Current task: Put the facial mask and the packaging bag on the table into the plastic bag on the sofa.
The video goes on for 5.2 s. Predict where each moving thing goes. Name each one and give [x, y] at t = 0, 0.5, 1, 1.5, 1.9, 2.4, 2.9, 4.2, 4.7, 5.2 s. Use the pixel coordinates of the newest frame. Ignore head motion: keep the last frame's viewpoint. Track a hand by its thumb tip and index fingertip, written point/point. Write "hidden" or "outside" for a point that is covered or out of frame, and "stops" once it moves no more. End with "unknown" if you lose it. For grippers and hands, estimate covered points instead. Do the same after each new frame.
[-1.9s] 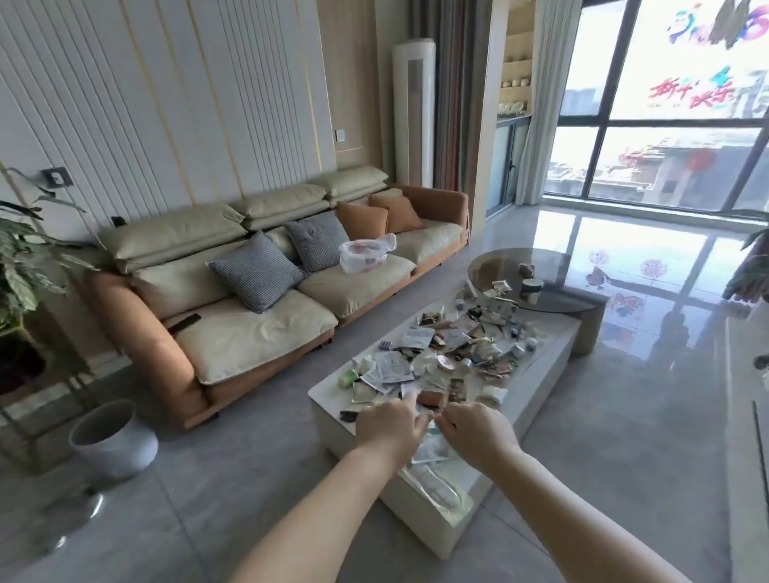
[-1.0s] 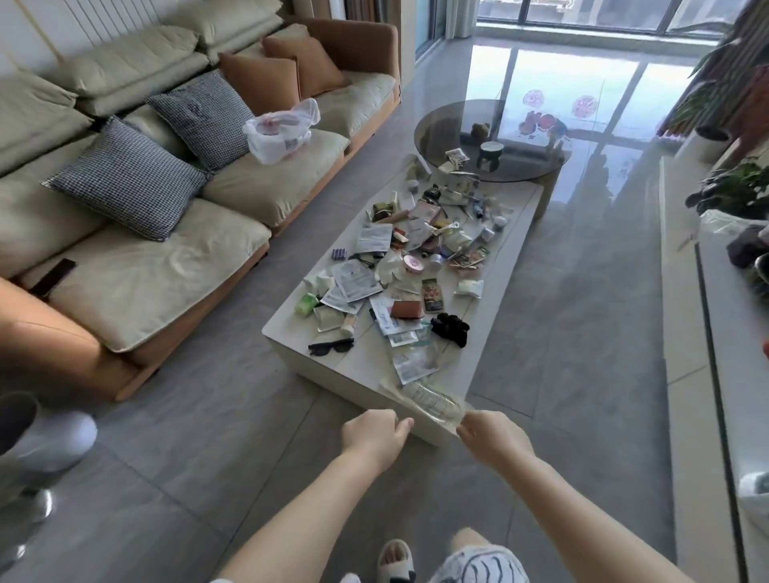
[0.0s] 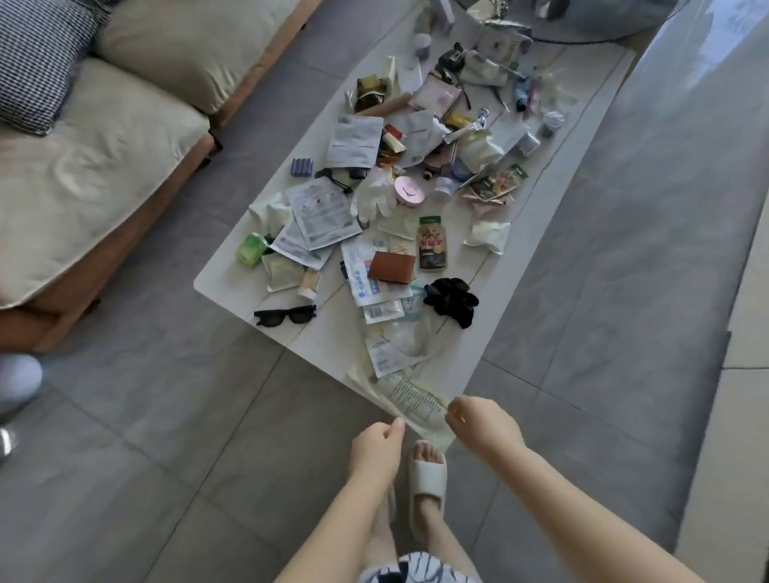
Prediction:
long pale green clear packaging bag: [408, 403] [408, 403] [413, 404] [385, 398] [380, 396] [361, 408] [284, 404] outside outside outside
white L'Oreal facial mask packet: [398, 347] [398, 347] [392, 347] [384, 353] [388, 352] [389, 352] [346, 333] outside outside outside
left hand: [398, 416]/[400, 446] [402, 396]/[366, 400] [402, 384]/[357, 399] [381, 382]/[371, 399] [378, 385]/[371, 396] [352, 395]/[354, 397] [258, 384]/[259, 398] outside outside outside
right hand: [454, 407]/[457, 417] [440, 353]/[435, 333] [429, 347]/[430, 337] [401, 341]/[395, 318] [412, 367]/[417, 350] [392, 357]/[400, 353] [346, 336]/[363, 331] outside outside outside

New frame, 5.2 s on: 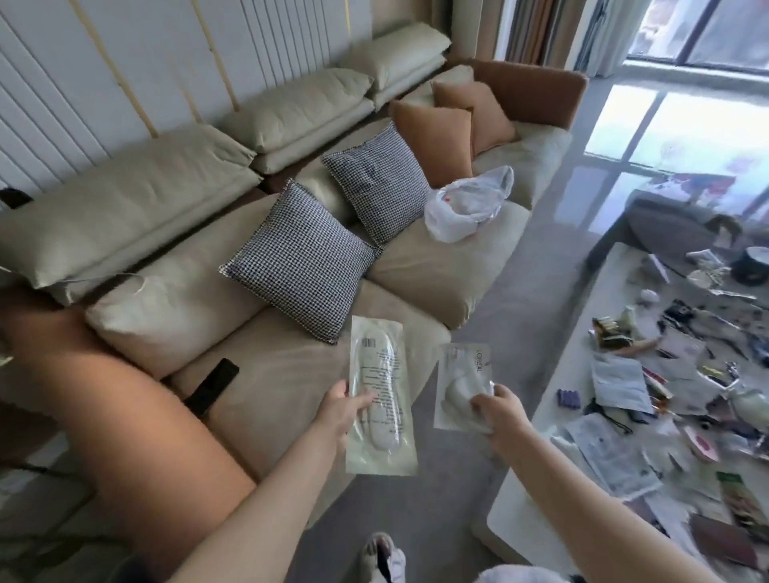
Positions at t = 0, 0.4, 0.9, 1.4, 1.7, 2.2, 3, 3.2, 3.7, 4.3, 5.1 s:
long pale green clear packaging bag: [380, 396] [413, 332] [468, 262] [495, 209] [496, 197] [514, 179] [479, 176] [471, 186] [465, 201] [455, 196] [457, 192]
white L'Oreal facial mask packet: [464, 387] [479, 353] [521, 294] [536, 242] [537, 221] [545, 191] [501, 197] [493, 199] [483, 208] [469, 207] [457, 209]
left hand: [377, 396]/[370, 387] [410, 334]/[405, 332] [461, 265]/[458, 268] [482, 213]/[486, 215] [482, 201]/[487, 203] [500, 182]/[503, 184] [464, 182]/[469, 176] [457, 186]/[461, 187] [456, 196]/[455, 205] [449, 197]/[439, 196] [493, 181]/[489, 186]
right hand: [472, 402]/[471, 394] [481, 359]/[484, 348] [526, 292]/[526, 289] [538, 235]/[542, 230] [545, 214]/[543, 208] [557, 185]/[553, 179] [512, 181]/[509, 185] [503, 184]/[502, 186] [493, 196]/[490, 196] [475, 196]/[474, 196] [505, 178]/[503, 183]

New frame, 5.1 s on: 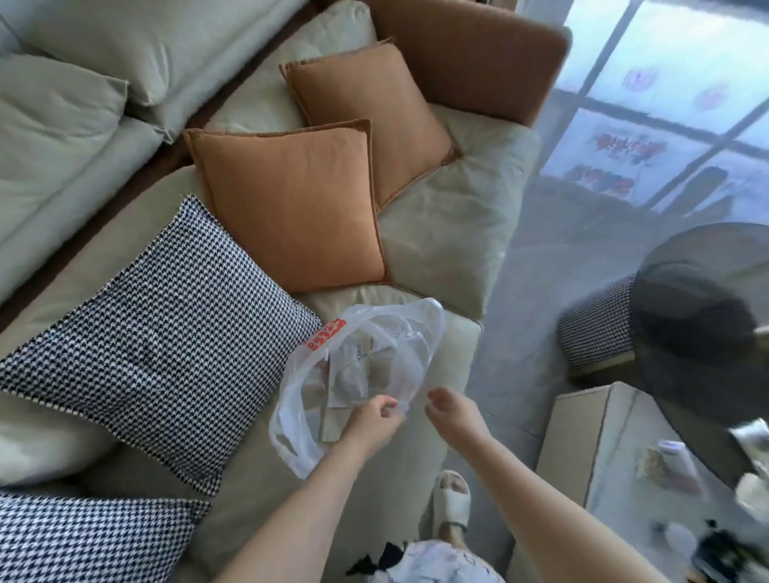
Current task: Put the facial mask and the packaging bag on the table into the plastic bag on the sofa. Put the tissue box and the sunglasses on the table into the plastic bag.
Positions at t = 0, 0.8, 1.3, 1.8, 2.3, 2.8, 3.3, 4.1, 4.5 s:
left hand: [406, 416]/[399, 404] outside outside outside outside outside outside outside outside
right hand: [431, 404]/[427, 396] outside outside outside outside outside outside outside outside

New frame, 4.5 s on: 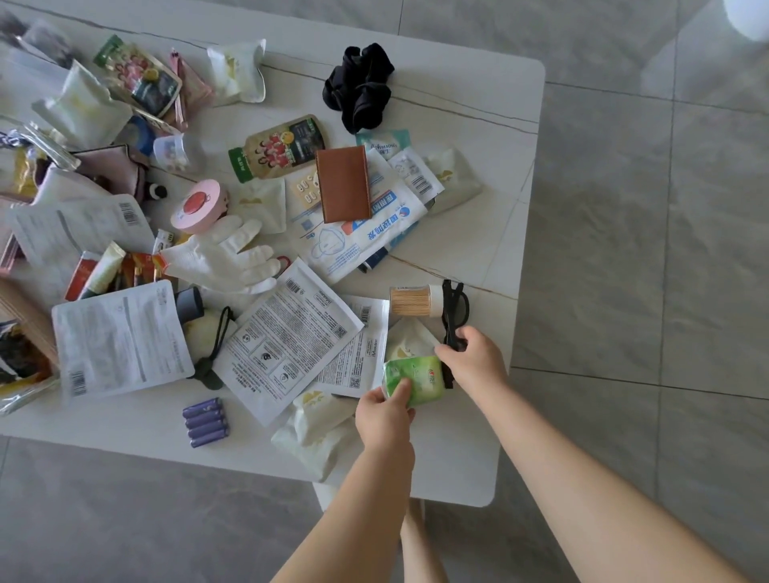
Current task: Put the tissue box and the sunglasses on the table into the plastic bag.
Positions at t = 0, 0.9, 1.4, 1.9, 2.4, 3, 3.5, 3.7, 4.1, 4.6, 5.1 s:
small green tissue pack: [415, 379] [258, 465] outside hidden outside outside outside outside stops
black sunglasses: [453, 331] [322, 350] outside hidden hidden outside outside stops
left hand: [406, 382]/[407, 387] [205, 531]/[214, 498] unknown
right hand: [439, 342]/[451, 329] [326, 419]/[321, 368] unknown

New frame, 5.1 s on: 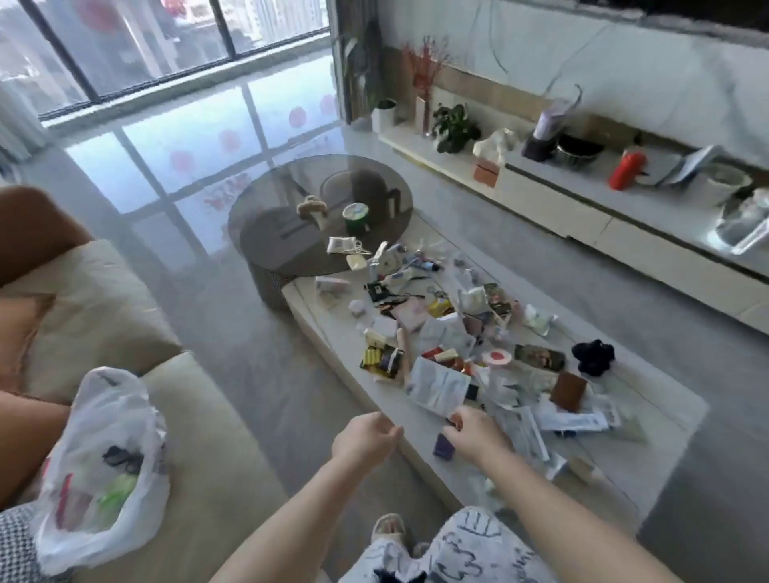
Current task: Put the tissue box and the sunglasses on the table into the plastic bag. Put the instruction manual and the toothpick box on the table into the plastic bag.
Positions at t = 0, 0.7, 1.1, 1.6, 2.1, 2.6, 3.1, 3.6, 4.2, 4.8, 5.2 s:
white printed instruction sheets: [524, 433] [524, 433] [524, 433] [524, 433] [516, 429] [511, 429] [526, 447] [526, 455] [533, 432] [369, 443] [186, 466]
clear toothpick box with white lid: [582, 470] [582, 470] [582, 470] [582, 470] [580, 462] [547, 438] [571, 466] [571, 469] [590, 436] [448, 404] [268, 405]
left hand: [402, 420]/[394, 433] [514, 463]/[503, 473] [562, 476]/[549, 482] [532, 456]/[523, 448] [522, 451]/[517, 430] [511, 458]/[518, 435] [497, 443]/[478, 423] [492, 445]/[470, 423] [506, 428]/[499, 425] [346, 444]/[348, 436] [163, 480]/[166, 467]
right hand: [447, 423]/[450, 424] [598, 507]/[596, 508] [607, 486]/[605, 485] [582, 471]/[589, 456] [572, 461]/[587, 463] [534, 441]/[547, 438] [555, 468]/[566, 467] [552, 469]/[565, 469] [564, 442]/[575, 433] [425, 410]/[440, 395] [263, 415]/[268, 394]

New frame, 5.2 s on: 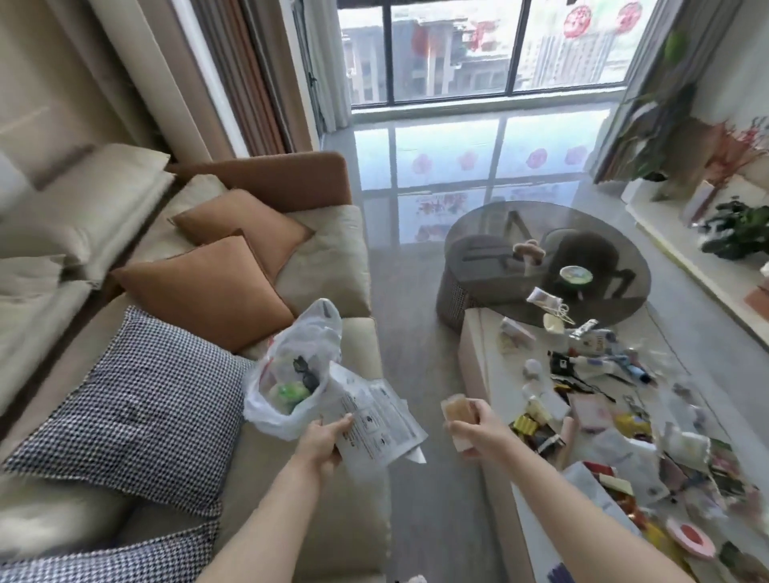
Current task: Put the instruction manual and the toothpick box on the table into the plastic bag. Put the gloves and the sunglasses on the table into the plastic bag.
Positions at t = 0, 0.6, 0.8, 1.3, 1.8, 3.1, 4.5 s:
white printed instruction sheets: [375, 422] [279, 365] [282, 344] [300, 354] [281, 372] [277, 362] hidden
clear toothpick box with white lid: [459, 420] [335, 340] [325, 317] [325, 326] [306, 336] [281, 334] hidden
left hand: [353, 419]/[357, 411] [266, 373]/[266, 373] [273, 354]/[270, 351] [300, 364]/[294, 363] [279, 392]/[268, 394] [353, 361]/[351, 361] [569, 542]/[563, 539]
right hand: [446, 423]/[454, 407] [334, 353]/[338, 346] [326, 330]/[329, 327] [329, 341]/[331, 338] [310, 351]/[314, 346] [366, 357]/[368, 351] outside

